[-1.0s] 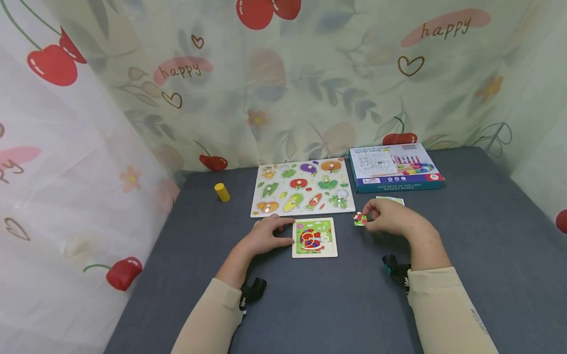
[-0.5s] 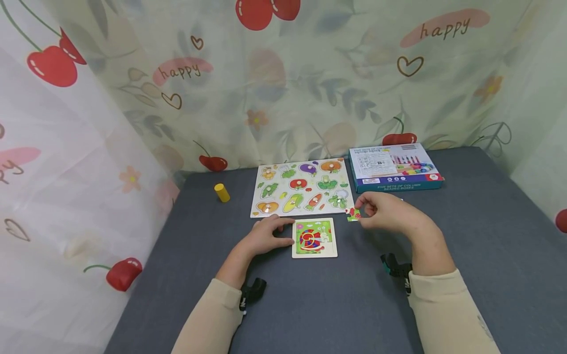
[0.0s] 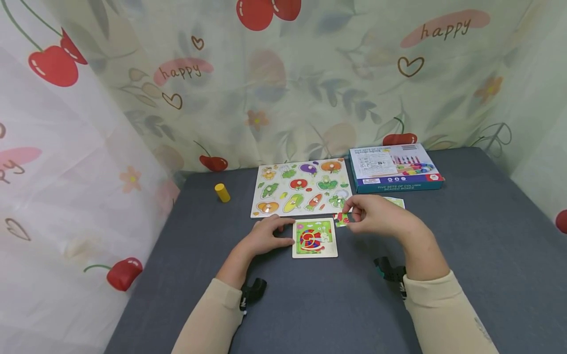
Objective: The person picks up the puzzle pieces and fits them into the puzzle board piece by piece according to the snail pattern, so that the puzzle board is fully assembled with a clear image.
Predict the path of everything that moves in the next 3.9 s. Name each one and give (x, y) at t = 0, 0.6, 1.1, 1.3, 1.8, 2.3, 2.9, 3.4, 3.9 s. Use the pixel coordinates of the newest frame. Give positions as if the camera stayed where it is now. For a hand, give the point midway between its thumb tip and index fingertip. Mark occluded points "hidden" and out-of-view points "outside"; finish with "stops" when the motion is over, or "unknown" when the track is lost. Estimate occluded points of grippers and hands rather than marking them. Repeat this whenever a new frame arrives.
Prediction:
small green and red jigsaw piece: (343, 219) (329, 230) (325, 237) stops
right hand: (344, 221) (332, 229) (328, 237) (328, 239) (329, 243) (328, 243) stops

